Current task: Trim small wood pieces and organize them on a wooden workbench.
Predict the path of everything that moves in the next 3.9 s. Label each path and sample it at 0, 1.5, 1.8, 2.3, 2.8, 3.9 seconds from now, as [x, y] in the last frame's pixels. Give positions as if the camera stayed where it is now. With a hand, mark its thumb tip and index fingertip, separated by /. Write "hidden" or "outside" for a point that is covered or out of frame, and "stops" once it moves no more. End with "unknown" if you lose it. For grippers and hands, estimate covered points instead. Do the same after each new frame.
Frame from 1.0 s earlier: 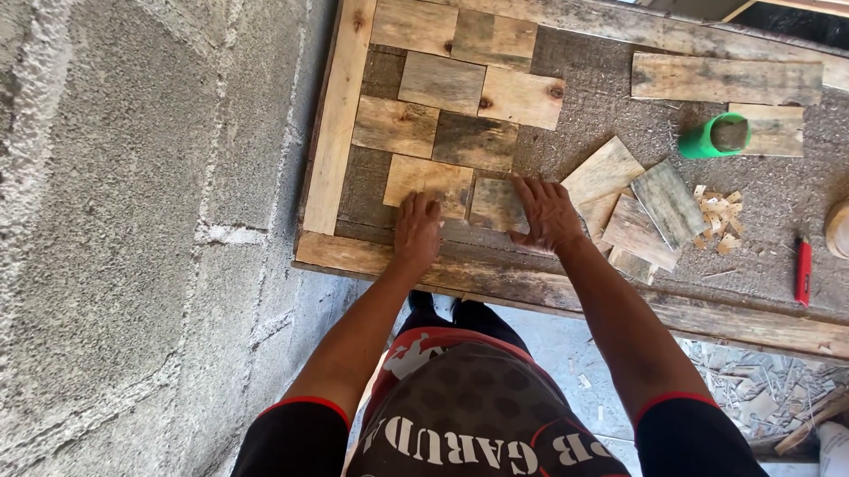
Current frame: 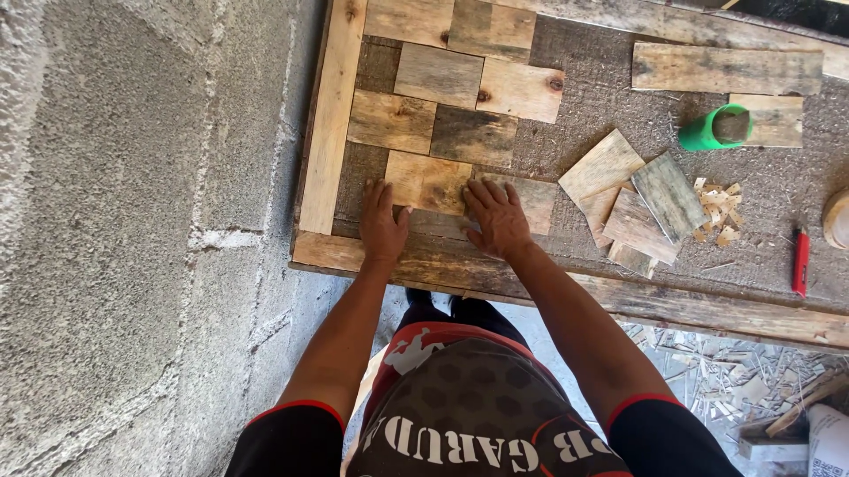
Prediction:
pale cream wood tile: [601, 167] [601, 167] [601, 167] [601, 167] [611, 162] [631, 165]
left hand: [408, 206]/[389, 183] [458, 230]/[463, 208] [448, 230]/[465, 204] [449, 231]/[467, 204] [443, 231]/[470, 199] [450, 230]/[457, 201]
right hand: [463, 231]/[465, 187] [533, 231]/[537, 173] [530, 231]/[536, 172] [530, 231]/[537, 173] [566, 211]/[558, 167] [525, 204]/[524, 184]

